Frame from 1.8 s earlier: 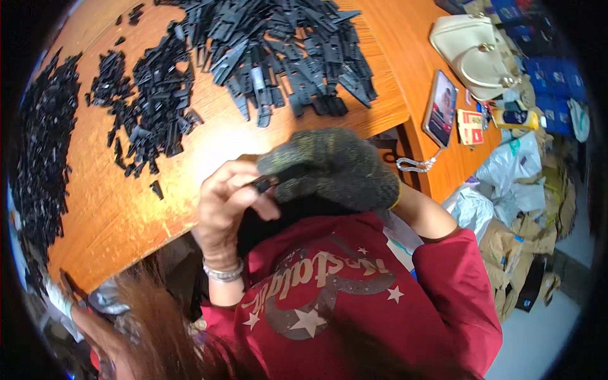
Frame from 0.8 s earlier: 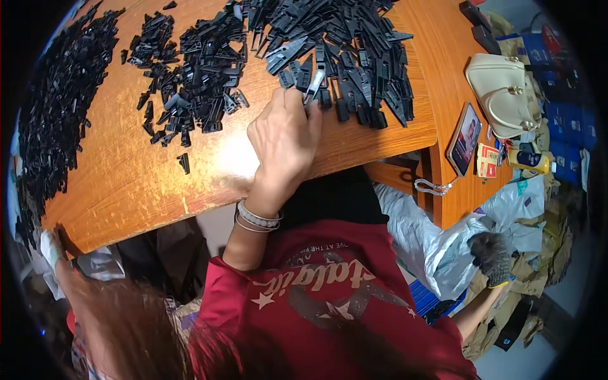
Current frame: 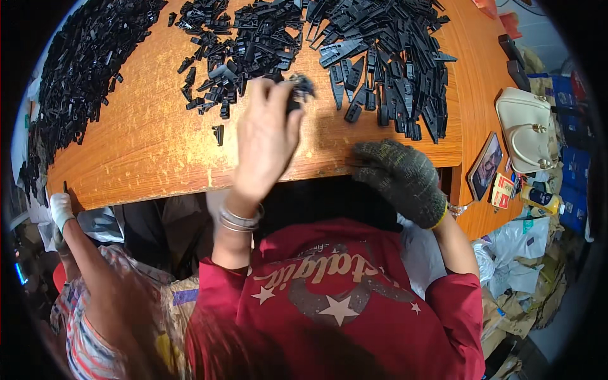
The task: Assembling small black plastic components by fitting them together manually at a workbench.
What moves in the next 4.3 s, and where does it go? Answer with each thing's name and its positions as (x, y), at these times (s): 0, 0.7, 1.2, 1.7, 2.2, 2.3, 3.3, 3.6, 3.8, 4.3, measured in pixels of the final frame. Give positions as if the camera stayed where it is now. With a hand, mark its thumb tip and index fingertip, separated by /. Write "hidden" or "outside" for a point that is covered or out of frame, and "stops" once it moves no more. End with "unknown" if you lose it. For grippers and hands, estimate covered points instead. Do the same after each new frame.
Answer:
long black slotted plastic piece: (355, 161) (352, 150) (363, 146) (370, 149) (371, 149) (369, 149) hidden hidden hidden (379, 166)
small black plastic clip: hidden (316, 101) (332, 132) (336, 138) (348, 147) (350, 147) hidden hidden hidden (360, 160)
left hand: (300, 111)/(289, 85) (328, 121)/(324, 116) (327, 138)/(330, 133) (327, 143)/(330, 135) (343, 149)/(345, 140) (343, 150)/(346, 140) (342, 150)/(349, 136) (344, 147)/(349, 138) (342, 148)/(348, 139) (351, 161)/(356, 147)
right hand: (359, 179)/(360, 153) (354, 164)/(355, 143) (353, 167)/(349, 144) (358, 165)/(358, 144) (372, 165)/(369, 146) (369, 164)/(368, 144) (356, 153)/(365, 136) (358, 153)/(361, 137) (359, 154)/(363, 142) (380, 175)/(380, 151)

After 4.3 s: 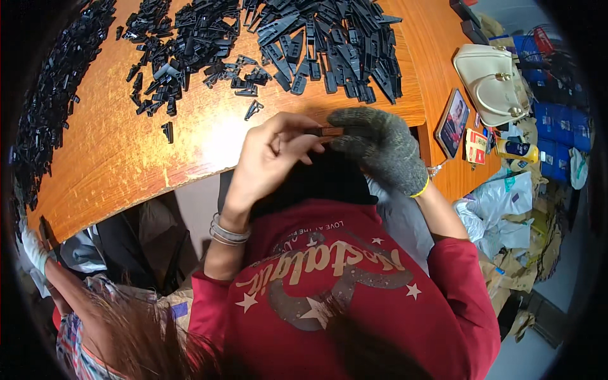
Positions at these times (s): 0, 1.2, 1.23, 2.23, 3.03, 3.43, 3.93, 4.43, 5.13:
long black slotted plastic piece: (300, 80) (290, 85) (294, 85) (313, 110) (307, 114) (306, 117) hidden hidden (333, 131)
small black plastic clip: hidden hidden hidden hidden (278, 116) (284, 121) (282, 120) (280, 119) (309, 138)
left hand: (304, 135)/(306, 120) (296, 90)/(281, 83) (297, 91)/(284, 84) (290, 126)/(289, 124) (283, 121)/(275, 109) (277, 127)/(273, 116) (278, 133)/(278, 117) (281, 123)/(280, 112) (298, 133)/(302, 128)
right hand: (338, 144)/(333, 120) (454, 238)/(456, 245) (459, 231)/(459, 241) (314, 125)/(308, 106) (312, 133)/(306, 111) (314, 129)/(307, 110) (300, 133)/(303, 124) (299, 128)/(292, 109) (341, 134)/(325, 115)

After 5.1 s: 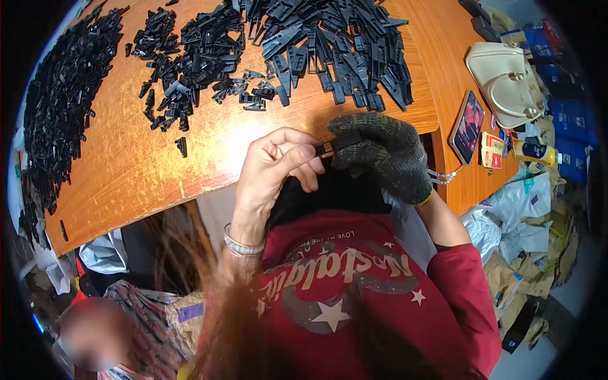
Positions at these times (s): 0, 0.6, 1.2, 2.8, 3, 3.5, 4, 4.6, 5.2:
long black slotted plastic piece: (342, 142) (363, 153) hidden hidden hidden hidden hidden hidden hidden
long black slotted plastic piece: (282, 95) (282, 95) (291, 91) (324, 115) (316, 126) (303, 128) (306, 130) (311, 132) (331, 144)
small black plastic clip: hidden hidden hidden (277, 123) (286, 131) (286, 132) (287, 137) (287, 144) (313, 150)
left hand: (308, 145)/(312, 139) (345, 153)/(337, 147) (298, 100)/(285, 93) (281, 128)/(278, 117) (279, 138)/(278, 128) (277, 138)/(276, 128) (287, 142)/(284, 128) (288, 152)/(281, 139) (301, 151)/(294, 139)
right hand: (351, 146)/(335, 126) (386, 156)/(376, 135) (466, 208)/(468, 210) (330, 132)/(324, 110) (322, 142)/(312, 120) (313, 138)/(312, 124) (311, 144)/(303, 132) (327, 153)/(314, 115) (336, 159)/(323, 132)

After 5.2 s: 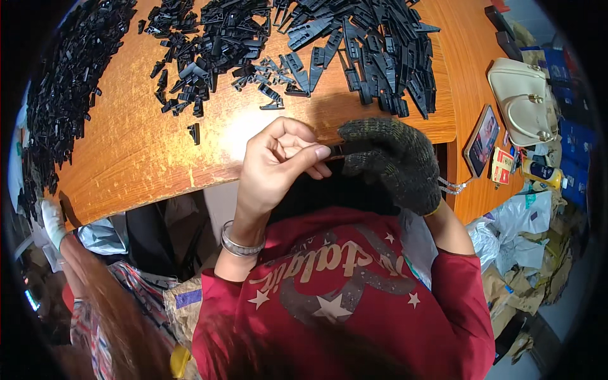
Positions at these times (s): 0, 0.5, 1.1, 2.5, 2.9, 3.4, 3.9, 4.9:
long black slotted plastic piece: (298, 72) (295, 64) hidden (338, 125) (340, 125) (339, 124) (340, 124) hidden
small black plastic clip: hidden hidden hidden hidden (280, 135) (306, 117) (306, 122) hidden
left hand: (321, 151)/(315, 137) (319, 89)/(305, 83) (322, 135)/(327, 120) (288, 132)/(288, 122) (287, 131)/(286, 124) (300, 125)/(304, 113) (303, 126)/(301, 118) (297, 137)/(297, 117)
right hand: (356, 162)/(345, 133) (483, 230)/(489, 225) (337, 127)/(333, 107) (340, 148)/(331, 135) (334, 140)/(335, 117) (334, 139)/(336, 115) (338, 139)/(334, 118) (309, 151)/(314, 135)

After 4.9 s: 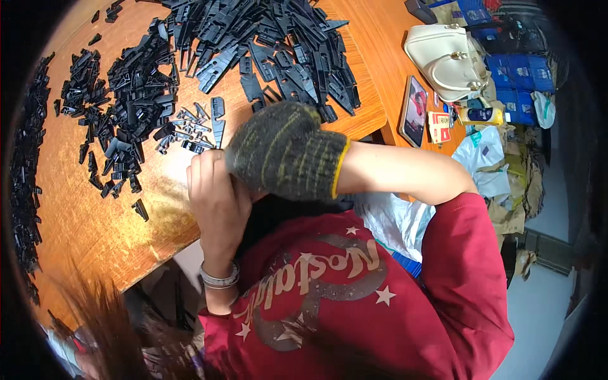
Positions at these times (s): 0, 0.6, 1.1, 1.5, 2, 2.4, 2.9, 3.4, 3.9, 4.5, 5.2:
long black slotted plastic piece: hidden (264, 179) (288, 171) hidden hidden hidden hidden hidden hidden hidden hidden
long black slotted plastic piece: (218, 120) (218, 120) (218, 120) (218, 120) (232, 123) (271, 175) (276, 153) (280, 147) (269, 151) (278, 160) (289, 172)
small black plastic clip: hidden hidden hidden hidden hidden hidden (204, 155) (250, 155) (250, 156) (258, 168) (269, 182)
left hand: (236, 175)/(230, 157) (238, 189)/(225, 182) (274, 177)/(275, 170) (281, 175)/(276, 167) (233, 142)/(221, 146) (248, 177)/(238, 161) (199, 160)/(197, 151) (246, 161)/(242, 152) (249, 162)/(245, 154) (254, 168)/(247, 158) (258, 188)/(257, 171)
right hand: (252, 188)/(252, 171) (261, 193)/(255, 169) (302, 180)/(280, 159) (347, 171)/(334, 151) (434, 196)/(438, 193) (286, 189)/(275, 163) (280, 175)/(265, 168) (282, 162)/(275, 143) (279, 160)/(271, 140) (265, 173)/(268, 162) (304, 177)/(284, 153)

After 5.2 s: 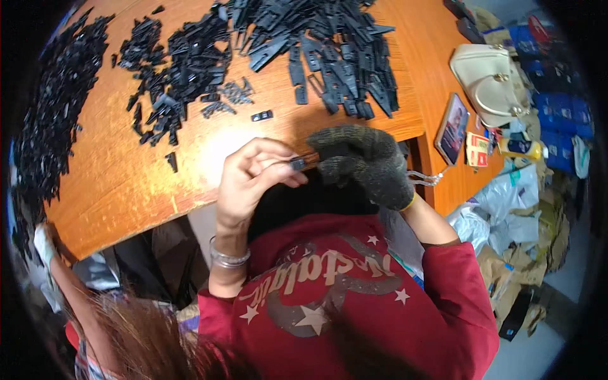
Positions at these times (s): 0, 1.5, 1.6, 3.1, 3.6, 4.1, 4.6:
long black slotted plastic piece: (298, 84) (338, 105) (340, 108) hidden (319, 142) (363, 160) hidden
small black plastic clip: (262, 116) (262, 116) (257, 115) hidden (278, 155) hidden hidden
left hand: (285, 167)/(288, 151) (295, 133)/(284, 122) (288, 127)/(278, 119) (284, 144)/(285, 131) (278, 155)/(283, 137) (343, 144)/(332, 136) (332, 121)/(312, 119)
right hand: (332, 166)/(318, 141) (328, 136)/(323, 116) (331, 132)/(326, 117) (310, 141)/(309, 131) (323, 154)/(307, 128) (384, 178)/(380, 157) (421, 182)/(415, 159)

